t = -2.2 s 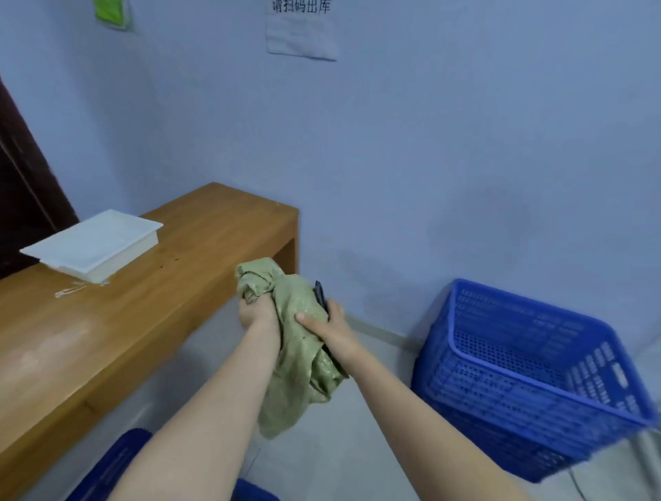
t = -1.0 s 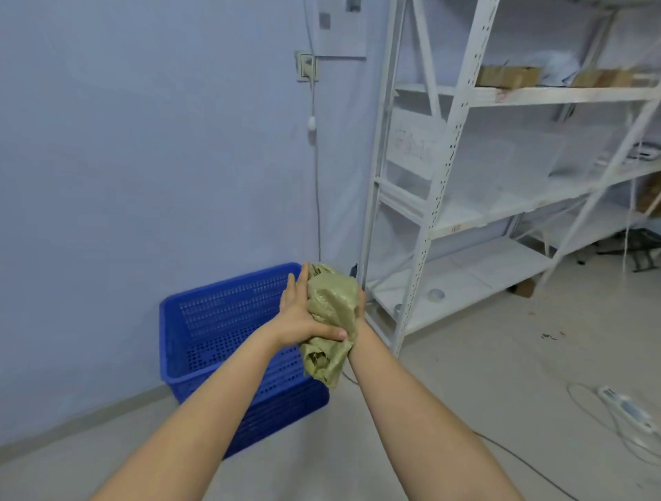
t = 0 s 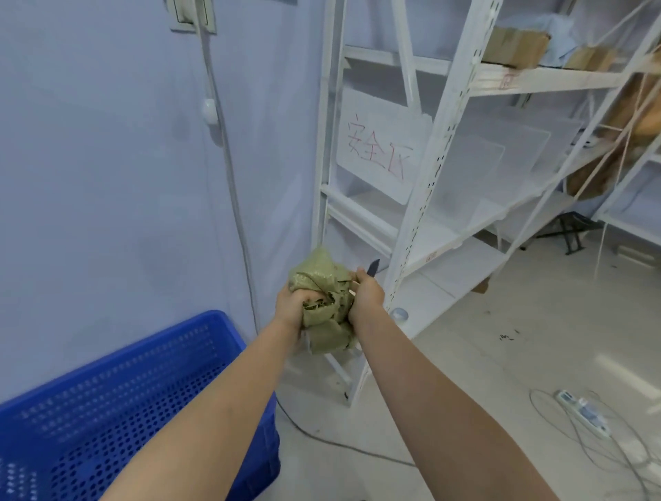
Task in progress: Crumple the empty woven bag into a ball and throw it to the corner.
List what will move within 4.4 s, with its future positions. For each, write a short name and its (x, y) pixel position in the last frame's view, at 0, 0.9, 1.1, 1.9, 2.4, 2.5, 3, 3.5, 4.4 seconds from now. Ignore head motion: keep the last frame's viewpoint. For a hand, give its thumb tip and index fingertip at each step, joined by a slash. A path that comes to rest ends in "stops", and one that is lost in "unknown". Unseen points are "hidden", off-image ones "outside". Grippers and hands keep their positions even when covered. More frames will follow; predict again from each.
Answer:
green woven bag: (324, 300) (327, 272) (321, 283) (315, 336) (308, 357) (308, 358) (301, 357) (298, 355) (298, 352)
black utility knife: (372, 271) (333, 259) (331, 272) (328, 333) (326, 362) (325, 363) (312, 351) (302, 354) (306, 345)
left hand: (324, 301)/(323, 284) (326, 251)/(325, 272) (309, 265)/(303, 279) (313, 327)/(303, 326) (307, 358)/(297, 356) (308, 359)/(298, 359) (302, 364)/(295, 361) (298, 360)/(301, 358) (294, 355)/(290, 356)
right hand: (350, 272)/(340, 275) (324, 253)/(322, 269) (321, 270)/(320, 279) (314, 320)/(313, 332) (306, 351)/(305, 360) (307, 354)/(305, 358) (302, 359)/(307, 355) (296, 362)/(306, 350) (312, 346)/(311, 348)

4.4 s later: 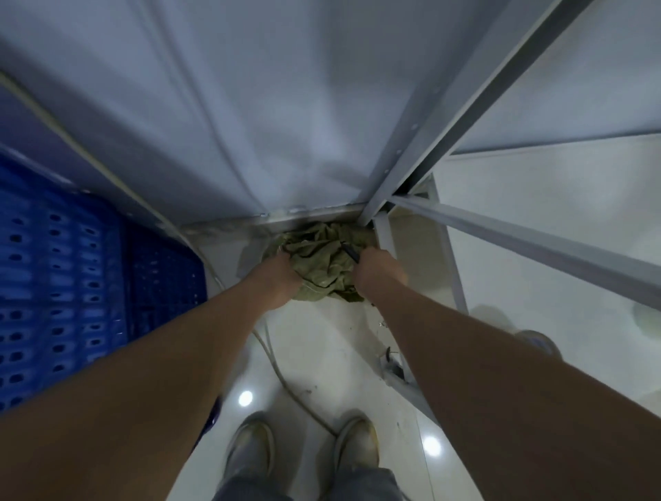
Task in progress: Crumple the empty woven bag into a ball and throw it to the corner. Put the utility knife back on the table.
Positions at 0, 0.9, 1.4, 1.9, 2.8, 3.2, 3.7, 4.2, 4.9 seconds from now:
green woven bag: (322, 261) (323, 371) (323, 371) hidden hidden hidden hidden hidden hidden

